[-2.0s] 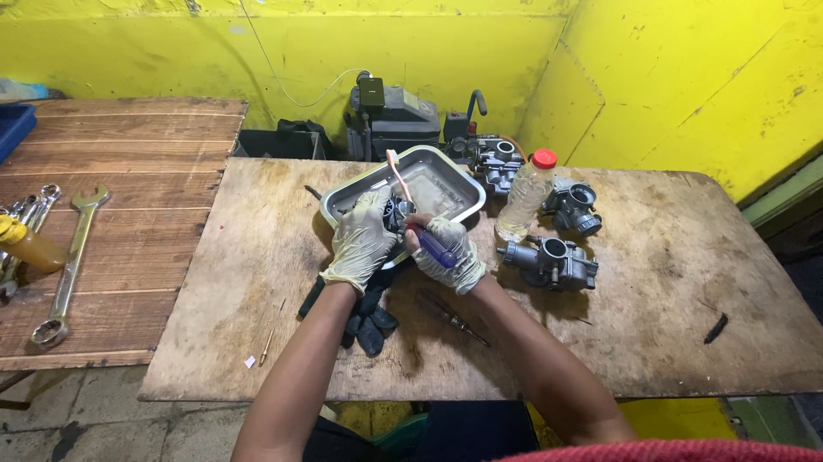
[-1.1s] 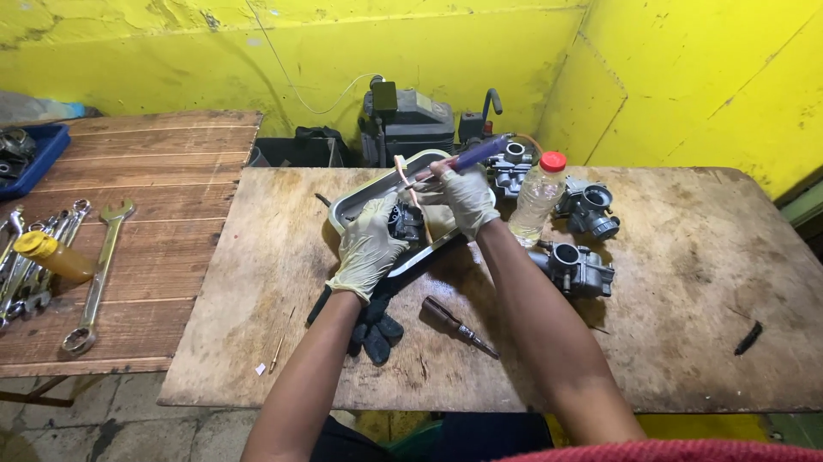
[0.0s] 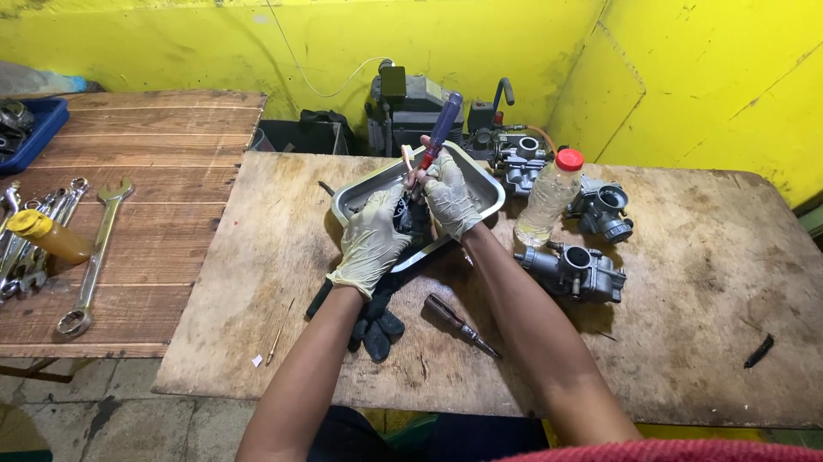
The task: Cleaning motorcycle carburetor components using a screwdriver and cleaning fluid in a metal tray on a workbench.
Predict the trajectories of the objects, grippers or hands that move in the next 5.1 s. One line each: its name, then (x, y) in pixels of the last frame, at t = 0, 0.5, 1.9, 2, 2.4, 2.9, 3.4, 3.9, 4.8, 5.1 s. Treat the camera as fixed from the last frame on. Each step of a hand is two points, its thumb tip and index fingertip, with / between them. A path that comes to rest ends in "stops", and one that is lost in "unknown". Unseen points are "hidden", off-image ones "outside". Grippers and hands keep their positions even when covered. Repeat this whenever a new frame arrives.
blue and red handled screwdriver: (430, 153) (432, 152) (426, 153) (428, 152) (421, 157) (453, 162) (444, 162) stops
left hand: (416, 213)/(395, 181) (414, 223)/(400, 184) (412, 231)/(397, 191) (412, 231)/(397, 191) (410, 231)/(398, 190) (413, 236)/(402, 184) (412, 228)/(398, 189) stops
right hand: (417, 170)/(422, 139) (417, 172)/(421, 139) (412, 174)/(411, 149) (414, 173)/(414, 150) (407, 180)/(409, 160) (430, 169)/(443, 150) (422, 167)/(432, 155) (419, 167)/(427, 156) (424, 166)/(423, 159) (422, 170)/(425, 163)

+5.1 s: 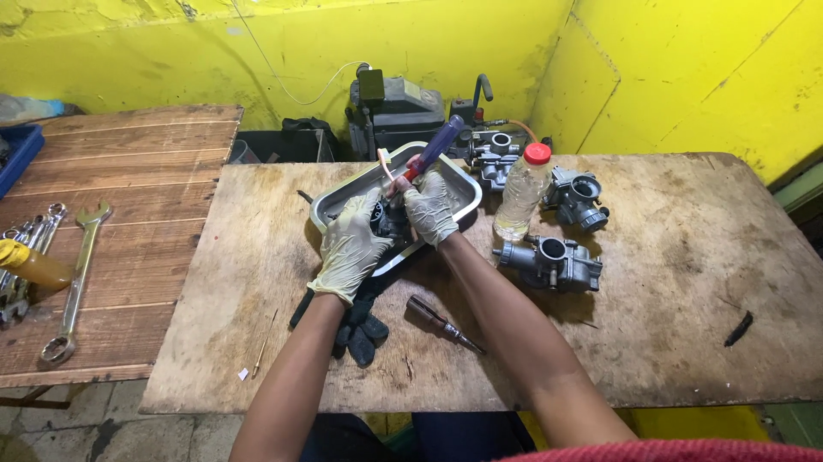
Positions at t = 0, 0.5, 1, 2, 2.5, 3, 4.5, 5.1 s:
blue and red handled screwdriver: (418, 167) (418, 168) (420, 170) (430, 166) (423, 167) (421, 170) (436, 167) (423, 172)
right hand: (396, 173)/(398, 165) (392, 171)/(386, 180) (398, 170)/(402, 166) (404, 171)/(414, 161) (386, 173)/(397, 166) (391, 174)/(398, 168) (412, 178)/(420, 166) (396, 189)/(405, 177)

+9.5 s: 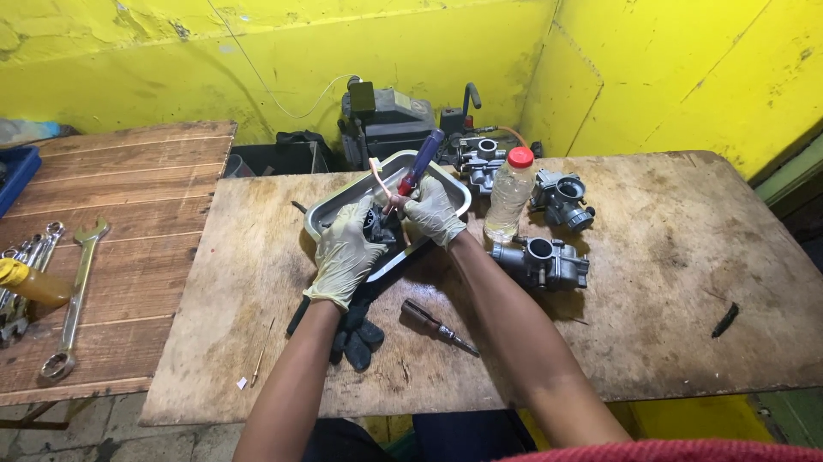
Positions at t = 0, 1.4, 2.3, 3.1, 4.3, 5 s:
right hand: (387, 196)/(394, 190) (376, 201)/(390, 194) (379, 192)/(391, 187) (378, 187)/(388, 192) (392, 180)/(398, 175) (380, 185)/(394, 183)

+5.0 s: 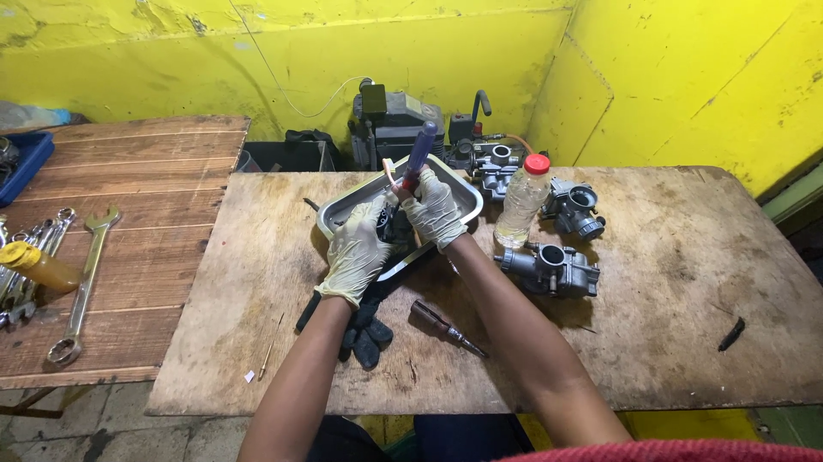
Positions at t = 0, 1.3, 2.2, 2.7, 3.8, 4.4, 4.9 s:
blue and red handled screwdriver: (410, 176) (397, 206) (395, 203) (425, 211) (445, 202) (441, 204) (439, 197)
left hand: (391, 233)/(377, 202) (389, 233)/(380, 193) (377, 224)/(369, 204) (398, 235)/(378, 196) stops
right hand: (394, 185)/(408, 184) (395, 205)/(408, 207) (387, 202)/(401, 202) (418, 204)/(426, 200) (414, 202)/(423, 198) (408, 199)/(416, 198) (427, 197)/(438, 193)

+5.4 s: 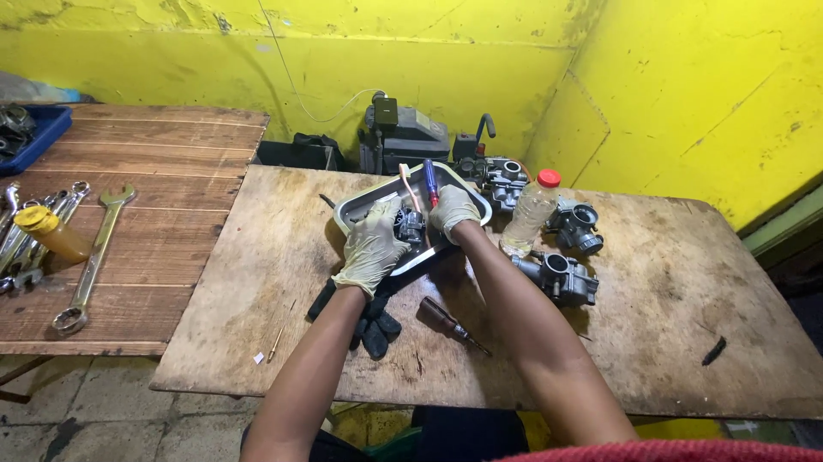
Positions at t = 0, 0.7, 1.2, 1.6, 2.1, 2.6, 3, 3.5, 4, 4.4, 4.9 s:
clear plastic bottle with red cap: (531, 214) (531, 214) (531, 210) (529, 210) (413, 152) (417, 149) (416, 162) (440, 160) (446, 157) (446, 154) (459, 148)
left hand: (405, 237)/(393, 197) (408, 233)/(393, 200) (410, 229)/(390, 196) (417, 240)/(395, 211) (401, 236)/(391, 208) (409, 245)/(395, 202) (396, 241)/(388, 212) (405, 244)/(394, 196) (401, 217)/(388, 197) (405, 206)/(390, 190) (408, 225)/(392, 192)
right hand: (434, 211)/(438, 209) (490, 211)/(485, 209) (498, 213)/(503, 214) (507, 203)/(511, 202) (411, 176)/(418, 141) (416, 147)/(422, 131) (402, 158)/(414, 143) (429, 135)/(440, 137) (442, 135)/(442, 146) (442, 133)/(443, 145) (452, 131)/(449, 144)

